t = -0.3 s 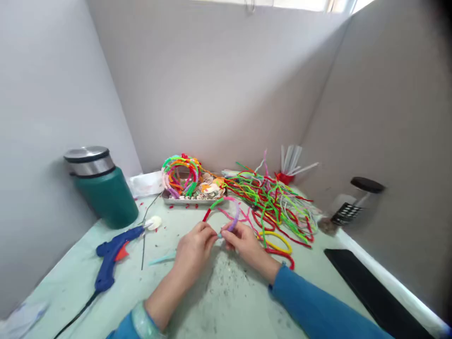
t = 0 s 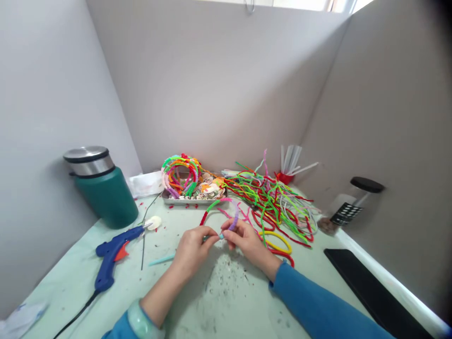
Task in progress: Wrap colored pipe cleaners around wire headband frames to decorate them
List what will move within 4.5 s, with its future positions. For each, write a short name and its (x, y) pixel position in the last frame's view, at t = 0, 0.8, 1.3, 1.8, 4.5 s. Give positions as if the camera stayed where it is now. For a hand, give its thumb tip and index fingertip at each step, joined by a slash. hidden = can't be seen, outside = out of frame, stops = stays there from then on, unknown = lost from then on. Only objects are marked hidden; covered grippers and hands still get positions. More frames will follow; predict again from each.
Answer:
multicolored wrapped headband: (220, 201) (213, 216) (211, 217) (218, 216) (176, 209)
light blue pipe cleaner: (168, 258) (223, 238) (225, 238) (227, 230) (182, 231)
left hand: (217, 236)/(218, 240) (221, 236)/(223, 243) (223, 237)/(222, 238) (225, 241)/(229, 234) (200, 219)/(204, 219)
right hand: (224, 232)/(224, 229) (229, 229)/(226, 230) (229, 229)/(229, 232) (234, 221)/(232, 223) (243, 255)/(238, 259)

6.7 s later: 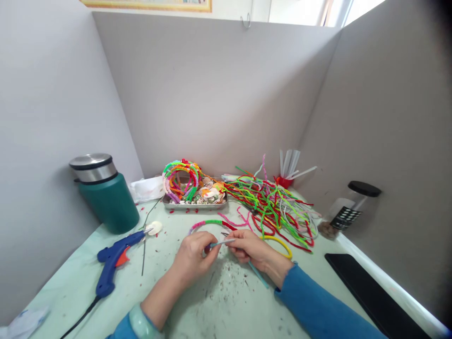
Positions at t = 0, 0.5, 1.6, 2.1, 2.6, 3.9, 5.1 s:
multicolored wrapped headband: (206, 222) (206, 219) (196, 220) (200, 220) (200, 221) (198, 220) (194, 220)
light blue pipe cleaner: (253, 269) (225, 245) (217, 236) (222, 241) (222, 246) (223, 233) (236, 248)
left hand: (217, 244)/(217, 250) (219, 251)/(218, 255) (212, 234)/(212, 237) (216, 240)/(216, 243) (217, 250)/(217, 255) (211, 233)/(211, 239) (213, 244)/(218, 249)
right hand: (226, 243)/(230, 243) (224, 239)/(229, 244) (222, 242)/(221, 244) (228, 237)/(228, 243) (224, 241)/(224, 246) (221, 243)/(217, 252) (222, 246)/(215, 243)

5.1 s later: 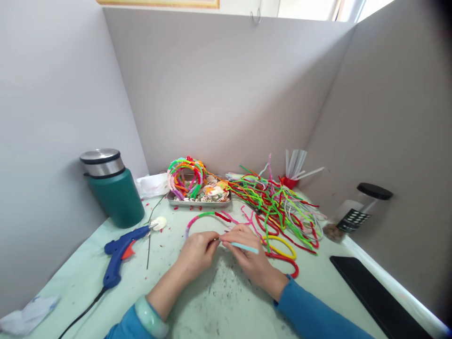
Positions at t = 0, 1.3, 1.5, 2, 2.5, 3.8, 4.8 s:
multicolored wrapped headband: (198, 217) (207, 218) (208, 219) (195, 219) (194, 217) (201, 219) (196, 218)
light blue pipe cleaner: (240, 247) (235, 231) (235, 237) (235, 244) (240, 238) (234, 235) (235, 243)
left hand: (217, 241)/(222, 247) (219, 250)/(218, 256) (222, 253)/(222, 260) (216, 242)/(221, 244) (218, 238)/(218, 242) (223, 250)/(224, 252) (218, 241)/(221, 245)
right hand: (227, 244)/(220, 240) (228, 238)/(227, 246) (226, 242)/(224, 248) (228, 247)/(222, 243) (231, 240)/(227, 242) (229, 237)/(229, 243) (230, 244)/(225, 244)

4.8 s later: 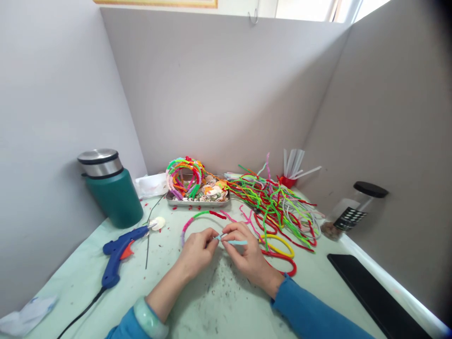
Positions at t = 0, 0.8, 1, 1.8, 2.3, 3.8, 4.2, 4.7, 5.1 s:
light blue pipe cleaner: (233, 242) (234, 242) (235, 239) (230, 241) (229, 241) (222, 247) (220, 237) (221, 238) (223, 244)
left hand: (216, 240)/(219, 244) (220, 236)/(216, 244) (218, 234)/(216, 242) (220, 248)/(219, 253) (215, 240)/(219, 237) (218, 247)/(217, 251) (215, 238)/(218, 239) (217, 236)/(216, 241) (219, 244)/(217, 250)

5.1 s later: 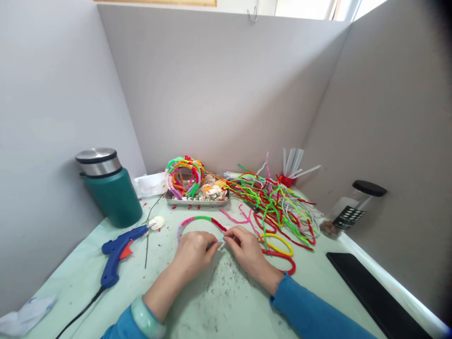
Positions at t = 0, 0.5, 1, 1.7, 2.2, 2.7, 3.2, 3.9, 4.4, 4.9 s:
light blue pipe cleaner: (222, 243) (218, 243) (215, 238) (222, 241) (216, 242) (213, 238) (220, 237) (221, 244) (220, 238) (220, 244)
right hand: (227, 238)/(226, 240) (226, 241)/(224, 245) (227, 243)/(223, 247) (227, 238)/(224, 241) (226, 246)/(221, 248) (226, 242)/(224, 245) stops

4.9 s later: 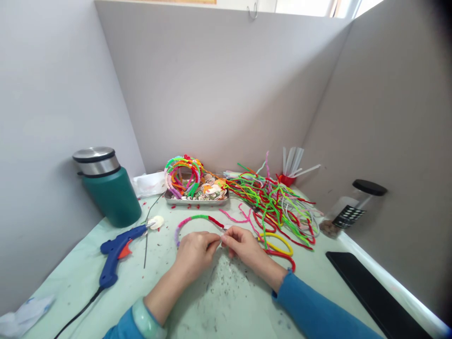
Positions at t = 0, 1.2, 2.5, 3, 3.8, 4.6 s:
multicolored wrapped headband: (192, 218) (194, 217) (200, 217) (201, 217) (202, 218) (205, 220)
light blue pipe cleaner: (220, 244) (218, 236) (221, 236) (221, 236) (222, 238) (216, 262)
left hand: (218, 242)/(221, 246) (217, 238)/(219, 239) (221, 237)/(218, 241) (222, 236)/(218, 240) (222, 238)/(218, 242) (190, 231)/(189, 228)
right hand: (222, 237)/(225, 242) (222, 236)/(223, 242) (224, 237)/(221, 238) (225, 238)/(221, 237) (227, 238)/(222, 240) (231, 237)/(228, 232)

